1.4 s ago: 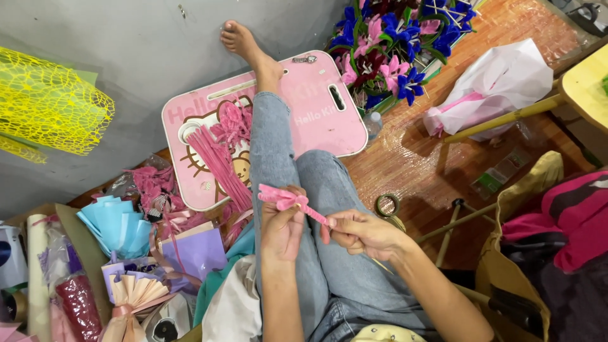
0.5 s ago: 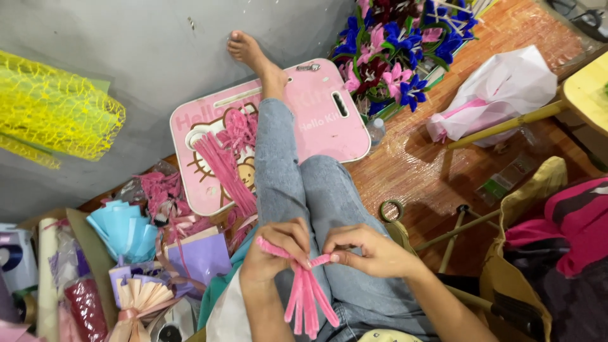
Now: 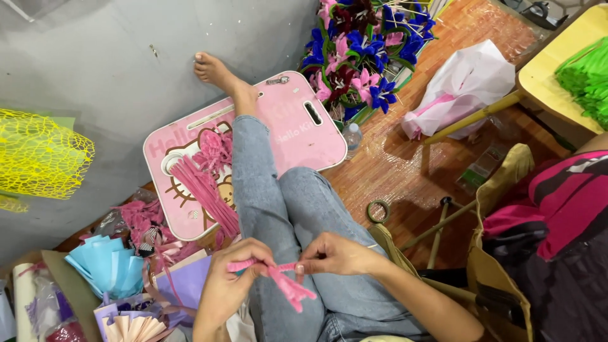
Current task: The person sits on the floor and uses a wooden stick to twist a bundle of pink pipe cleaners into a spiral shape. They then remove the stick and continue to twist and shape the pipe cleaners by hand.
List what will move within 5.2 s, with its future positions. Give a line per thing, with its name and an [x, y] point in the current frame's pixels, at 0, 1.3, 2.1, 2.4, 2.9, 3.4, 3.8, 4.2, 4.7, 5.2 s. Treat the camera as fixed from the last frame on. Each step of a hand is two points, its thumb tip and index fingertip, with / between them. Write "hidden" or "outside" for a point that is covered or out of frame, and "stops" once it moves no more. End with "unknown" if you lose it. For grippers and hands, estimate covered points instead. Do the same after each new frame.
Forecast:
pink pipe cleaner bundle: [280, 276] [246, 204] [261, 202] [260, 208] [268, 216] [314, 219] [301, 215] [297, 211] [308, 233] [301, 247]
thin wooden stick: [356, 251] [333, 312] [320, 321] stops
left hand: [274, 262]/[273, 269] [248, 213]/[254, 216] [261, 208]/[272, 205] [258, 212]/[264, 217] [258, 217]/[265, 227] [284, 242]/[296, 241] [281, 236]/[290, 236] [296, 222]/[294, 228] [301, 234]/[297, 232] [282, 236]/[289, 238]
right hand: [297, 272]/[298, 279] [306, 341]/[285, 328] [299, 234]/[303, 231] [304, 236]/[309, 236] [346, 192]/[342, 198] [354, 167]/[351, 169] [355, 171]/[351, 174] [361, 159]/[374, 139] [314, 229]/[315, 207] [323, 242]/[330, 230]

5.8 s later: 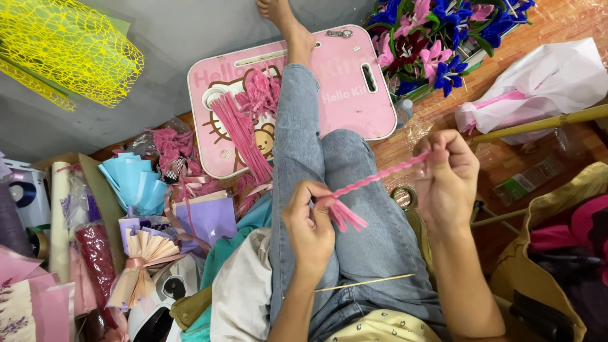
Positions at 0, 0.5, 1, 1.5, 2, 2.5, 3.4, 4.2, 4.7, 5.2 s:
pink pipe cleaner bundle: [348, 201] [317, 179] [343, 187] [367, 201] [362, 182] [369, 199] [359, 182] [322, 168] [354, 181] [357, 179]
left hand: [328, 191]/[328, 199] [283, 163]/[294, 174] [320, 181]/[326, 174] [357, 200]/[356, 201] [343, 194]/[351, 192] [352, 210]/[353, 224] [343, 192]/[347, 188] [324, 179]/[323, 174] [359, 193]/[354, 194] [359, 197]/[355, 197]
right hand: [440, 144]/[438, 151] [400, 178]/[394, 183] [415, 177]/[428, 171] [401, 151]/[402, 151] [387, 147]/[402, 131] [404, 120]/[412, 120] [367, 177]/[364, 166] [385, 170]/[375, 153] [358, 184]/[356, 185] [367, 186]/[367, 178]

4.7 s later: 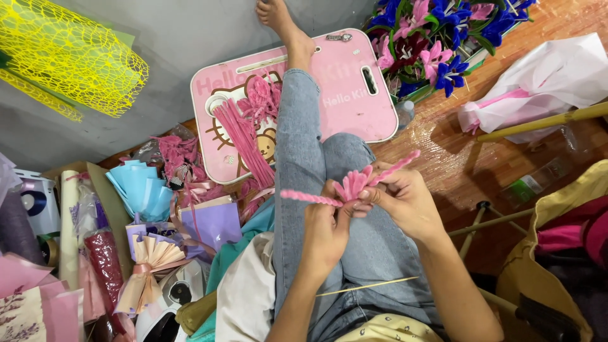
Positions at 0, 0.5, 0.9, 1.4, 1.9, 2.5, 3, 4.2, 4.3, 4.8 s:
pink pipe cleaner bundle: [352, 186] [355, 184] [365, 187] [363, 189] [354, 192] [352, 183] [354, 181] [345, 186] [349, 185] [363, 181]
left hand: [358, 198]/[353, 199] [358, 202]/[354, 202] [366, 208]/[358, 207] [366, 211]/[358, 210] [370, 208]/[366, 207] [353, 193]/[352, 192] [357, 194]/[353, 196] [370, 204]/[356, 195] [370, 203]/[360, 194] [365, 205]/[352, 192]
right hand: [357, 190]/[355, 191] [365, 191]/[365, 184] [364, 192]/[368, 191] [361, 197]/[364, 191] [353, 196]/[358, 201] [359, 192]/[362, 188] [353, 185]/[358, 186] [350, 190]/[347, 190] [353, 192]/[350, 191] [348, 189]/[354, 190]

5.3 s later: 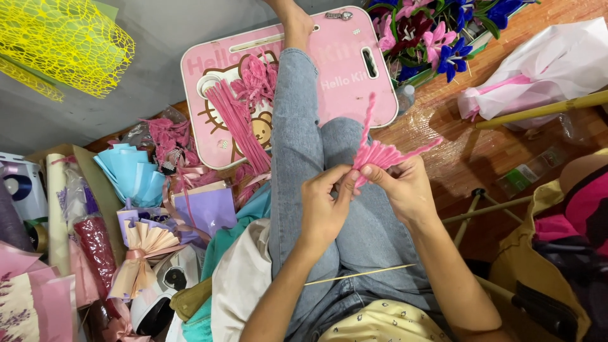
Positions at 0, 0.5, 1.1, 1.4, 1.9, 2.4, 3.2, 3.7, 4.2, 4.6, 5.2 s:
pink pipe cleaner bundle: [375, 158] [389, 173] [396, 184] [399, 194] [397, 199] [395, 199] [386, 200] [397, 204] [403, 199] [401, 197] [400, 192]
left hand: [358, 169]/[363, 176] [373, 191]/[373, 196] [371, 191]/[380, 204] [376, 188]/[380, 202] [386, 201]/[384, 204] [389, 202]/[385, 207] [369, 194]/[369, 203] [384, 203]/[391, 205] [378, 206]/[382, 224] [369, 200]/[376, 208] [359, 201]/[380, 178]
right hand: [352, 166]/[357, 164] [367, 178]/[364, 188] [396, 163]/[376, 181] [409, 167]/[376, 179] [408, 187]/[371, 183] [411, 183]/[379, 194] [420, 194]/[343, 167] [407, 191]/[345, 209] [433, 168]/[378, 202] [438, 172]/[369, 193] [435, 163]/[384, 135]

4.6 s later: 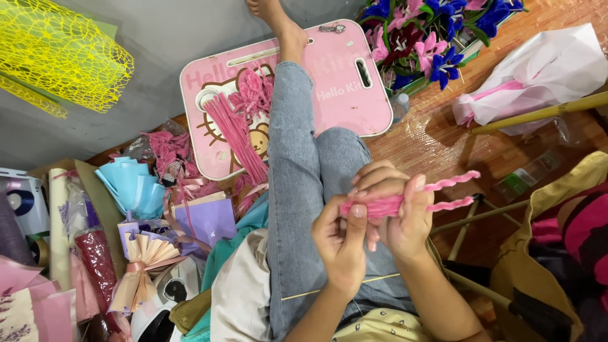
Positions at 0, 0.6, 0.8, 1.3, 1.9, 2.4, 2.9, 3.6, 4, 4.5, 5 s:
pink pipe cleaner bundle: [391, 204] [391, 200] [390, 200] [383, 193] [385, 197] [378, 188] [357, 180] [353, 177] [360, 181] [365, 185] [362, 189]
left hand: [360, 208]/[368, 216] [352, 209]/[371, 186] [350, 212]/[369, 199] [336, 189]/[347, 196] [335, 187]/[348, 185] [347, 184]/[352, 177] [344, 180]/[338, 177] [337, 181]/[334, 176] [354, 183]/[346, 181] [371, 188]/[361, 194] [371, 192]/[360, 190]
right hand: [426, 180]/[361, 201] [423, 170]/[374, 145] [423, 172]/[373, 146] [411, 167]/[363, 145] [428, 181]/[363, 150] [407, 189]/[365, 135] [376, 181]/[374, 160] [371, 179]/[368, 161] [369, 182]/[372, 162] [368, 185]/[370, 165] [367, 180]/[365, 176]

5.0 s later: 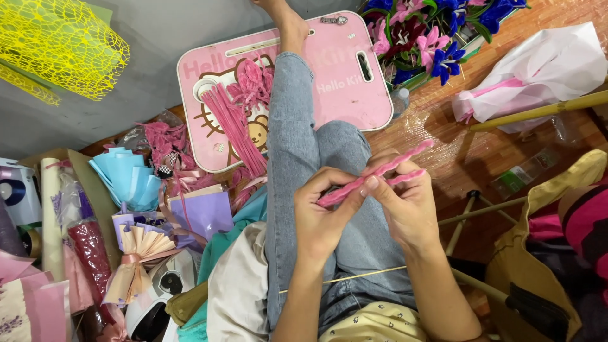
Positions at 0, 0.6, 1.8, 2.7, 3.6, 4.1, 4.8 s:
pink pipe cleaner bundle: [363, 183] [355, 186] [315, 175] [342, 187] [358, 200] [357, 199] [344, 194]
left hand: [372, 187]/[361, 184] [359, 180]/[354, 177] [304, 168]/[307, 174] [352, 179]/[348, 175] [366, 193]/[365, 190] [367, 195]/[365, 192] [348, 186]/[346, 184]
right hand: [369, 175]/[366, 170] [368, 178]/[368, 173] [369, 178]/[371, 179] [353, 199]/[359, 175] [378, 208]/[380, 204] [376, 204]/[380, 200] [358, 196]/[370, 196]

